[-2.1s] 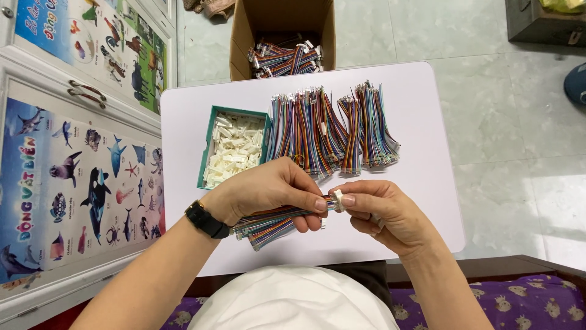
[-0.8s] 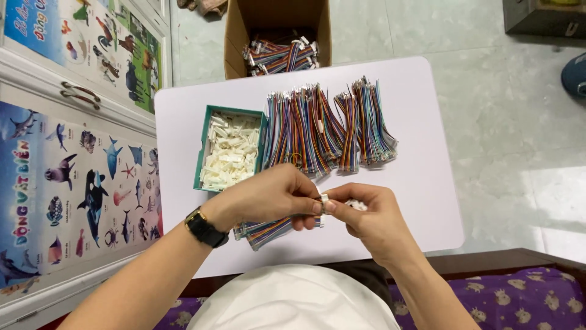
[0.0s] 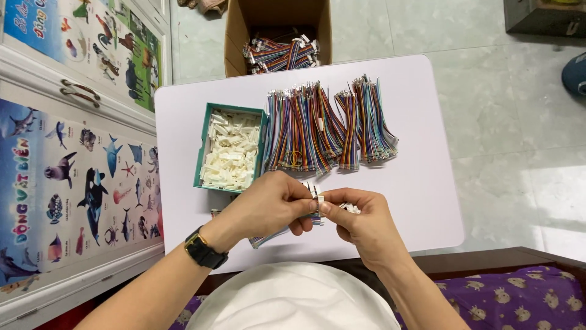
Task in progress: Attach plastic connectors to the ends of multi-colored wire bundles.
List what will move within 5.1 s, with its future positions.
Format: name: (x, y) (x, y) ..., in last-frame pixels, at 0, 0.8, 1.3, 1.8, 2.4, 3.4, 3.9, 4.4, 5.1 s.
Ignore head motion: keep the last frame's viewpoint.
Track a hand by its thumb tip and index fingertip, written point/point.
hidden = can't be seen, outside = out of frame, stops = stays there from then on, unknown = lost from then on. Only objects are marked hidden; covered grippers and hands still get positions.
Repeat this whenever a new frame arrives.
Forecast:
multi-colored wire bundle: (349, 132) (349, 132) (348, 139) (350, 137) (342, 151) (306, 185) (303, 229) (292, 223) (285, 231)
white plastic connector: (320, 204) (307, 203) hidden hidden hidden (298, 206) hidden hidden hidden
handful of white plastic connectors: (350, 209) hidden hidden hidden hidden (356, 233) hidden hidden (354, 231)
left hand: (314, 209)/(312, 226) (301, 211)/(301, 212) (333, 177)/(333, 173) (351, 180)/(359, 180) (338, 188)/(350, 186) (298, 134)/(313, 131) (336, 199)/(336, 200) (331, 194)/(332, 199) (326, 212)/(333, 213)
right hand: (324, 211)/(321, 204) (351, 181)/(350, 181) (360, 169)/(357, 173) (351, 190)/(352, 193) (346, 190)/(344, 195) (327, 233)/(323, 234) (348, 174)/(335, 179) (339, 178)/(332, 175) (342, 200)/(331, 188)

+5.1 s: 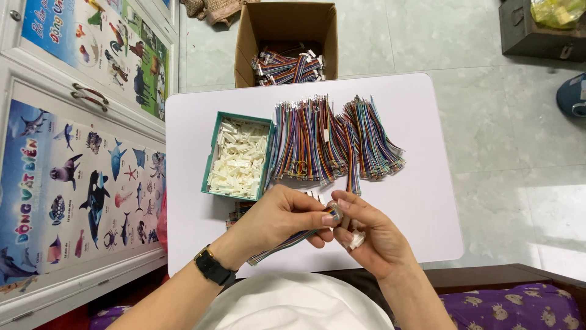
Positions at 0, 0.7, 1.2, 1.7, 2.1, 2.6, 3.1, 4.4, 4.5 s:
multi-colored wire bundle: (293, 238) (291, 243) (278, 241) (279, 241) (278, 237) (277, 236) (277, 237) (281, 243) (281, 243)
handful of white plastic connectors: (355, 239) (367, 247) (370, 248) (370, 247) (364, 222) (362, 222) (360, 226) (364, 222) (364, 223)
left hand: (329, 220)/(336, 221) (332, 230)/(336, 234) (321, 238)/(322, 245) (322, 237)/(323, 245) (320, 231)/(321, 240) (321, 234)/(318, 240) (319, 235)/(319, 239) (329, 236)/(324, 243) (328, 237)/(325, 245)
right hand: (344, 209)/(334, 196) (343, 218)/(336, 214) (343, 227)/(331, 218) (345, 227)/(333, 215) (343, 224)/(333, 213) (338, 225)/(334, 215) (338, 230)/(331, 218) (343, 224)/(336, 217) (342, 224)/(335, 219)

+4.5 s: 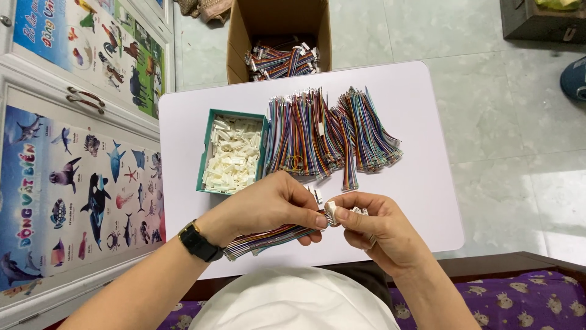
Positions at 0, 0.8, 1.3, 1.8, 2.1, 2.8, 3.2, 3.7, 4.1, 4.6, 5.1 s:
multi-colored wire bundle: (277, 234) (272, 234) (275, 231) (272, 229) (272, 227) (275, 223) (277, 218) (277, 213) (271, 211) (269, 203) (273, 210)
white plastic connector: (331, 213) (331, 213) (334, 211) (333, 214) (328, 212) (329, 203) (329, 198) (329, 197) (323, 195) (325, 197) (320, 206)
handful of white plastic connectors: (361, 212) (363, 214) (364, 210) (363, 213) (363, 213) (357, 208) (360, 203) (357, 201) (350, 203) hidden hidden
left hand: (323, 226)/(320, 234) (322, 223)/(321, 229) (328, 221)/(320, 229) (323, 224)/(322, 229) (318, 223)/(318, 228) (320, 208)/(312, 226) (318, 206)/(315, 224) (312, 209)/(307, 219) (312, 208)/(307, 220) (315, 206)/(310, 206) (308, 213)/(302, 213)
right hand: (338, 214)/(331, 209) (336, 221)/(332, 215) (340, 213)/(334, 208) (338, 218)/(334, 213) (333, 219)/(330, 215) (335, 208)/(333, 199) (334, 204)/(332, 197) (333, 204)/(331, 195) (328, 200)/(326, 196) (332, 195)/(326, 192) (340, 194)/(335, 193)

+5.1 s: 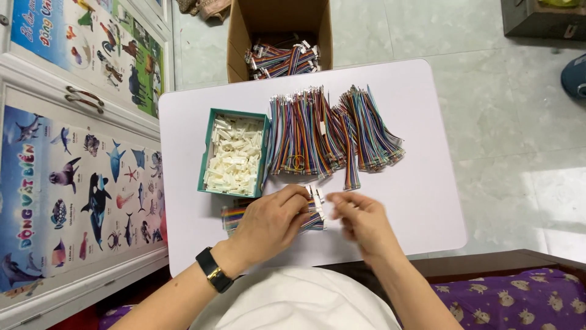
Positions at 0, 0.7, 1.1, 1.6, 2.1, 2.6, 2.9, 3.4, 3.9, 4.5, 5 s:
multi-colored wire bundle: (270, 214) (258, 216) (258, 216) (258, 216) hidden hidden hidden hidden hidden hidden hidden
multi-colored wire bundle: (351, 151) (328, 159) (327, 156) (302, 173) (302, 231) (297, 223) (286, 223) (276, 241) (272, 236) (271, 235) (276, 232)
white plastic connector: hidden hidden hidden hidden hidden hidden (347, 188) (336, 213) (338, 216) (332, 218) (331, 216)
handful of white plastic connectors: hidden hidden hidden hidden hidden hidden (363, 224) (371, 240) (375, 239) (368, 220) (366, 221)
left hand: (307, 215)/(301, 215) (336, 188)/(341, 199) (333, 195)/(343, 195) (299, 146)/(311, 151) (335, 201)/(337, 204) (324, 189)/(328, 191) (314, 197)/(324, 196) (323, 229)/(324, 237) (322, 228)/(322, 236) (320, 229)/(317, 237) (318, 222)/(317, 233)
right hand: (339, 195)/(333, 195) (333, 202)/(334, 206) (335, 204)/(331, 208) (323, 221)/(319, 231) (343, 176)/(327, 180) (348, 172)/(329, 169) (345, 191)/(332, 174) (343, 213)/(328, 207) (349, 219)/(332, 211) (339, 222)/(331, 212) (336, 224)/(330, 213)

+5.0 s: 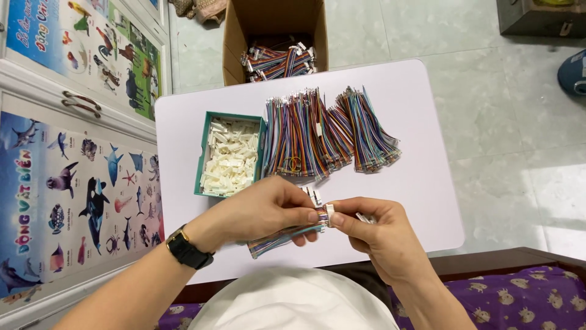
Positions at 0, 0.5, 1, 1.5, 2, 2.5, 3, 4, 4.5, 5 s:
multi-colored wire bundle: (275, 229) (270, 236) (274, 233) (278, 228) (278, 200) (276, 187) (271, 214) (263, 220) stops
multi-colored wire bundle: hidden hidden hidden hidden hidden hidden (358, 132) (354, 131) (349, 146) (338, 136)
white plastic connector: (330, 215) (329, 217) (328, 219) (329, 214) (329, 195) (333, 191) (319, 212) hidden hidden hidden
handful of white plastic connectors: (365, 218) (361, 218) (361, 219) (362, 218) (362, 202) (363, 222) hidden hidden hidden hidden
left hand: (317, 220)/(316, 230) (313, 225)/(314, 237) (317, 225)/(316, 233) (316, 216)/(312, 232) (314, 202)/(309, 215) (315, 203)/(312, 193) (309, 204)/(304, 203) (324, 187)/(323, 189) (324, 187)/(324, 191) (334, 177)/(343, 181)
right hand: (335, 222)/(329, 211) (334, 223)/(326, 213) (333, 224)/(326, 216) (331, 221)/(325, 214) (327, 202)/(325, 191) (336, 191)/(329, 183) (346, 184)/(346, 185) (350, 163)/(363, 165) (345, 178)/(356, 185) (340, 188)/(335, 188)

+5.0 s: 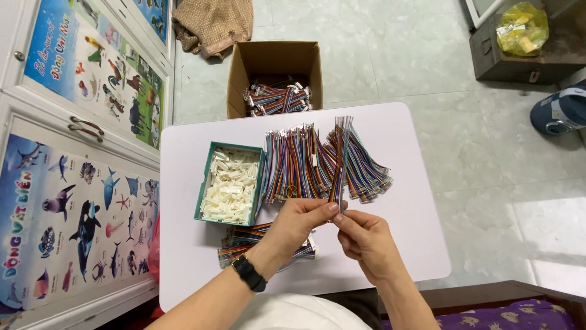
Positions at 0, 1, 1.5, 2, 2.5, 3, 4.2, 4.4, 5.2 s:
multi-colored wire bundle: (338, 171) (308, 242) (304, 248) (297, 248) (293, 247) (289, 247) (279, 243) (278, 249) (280, 258)
left hand: (334, 208)/(341, 212) (334, 217)/(337, 214) (329, 219)/(331, 220) (325, 218)/(325, 222) (321, 217)/(323, 218) (319, 222)/(321, 223) (308, 219)/(316, 218) (312, 222)/(320, 222) (316, 240)/(324, 240)
right hand: (338, 218)/(333, 218) (346, 186)/(334, 200) (339, 187)/(336, 211) (344, 186)/(329, 208) (347, 191)/(326, 202) (343, 190)/(324, 208) (327, 210)/(313, 213) (324, 211)/(315, 213) (327, 235)/(316, 209)

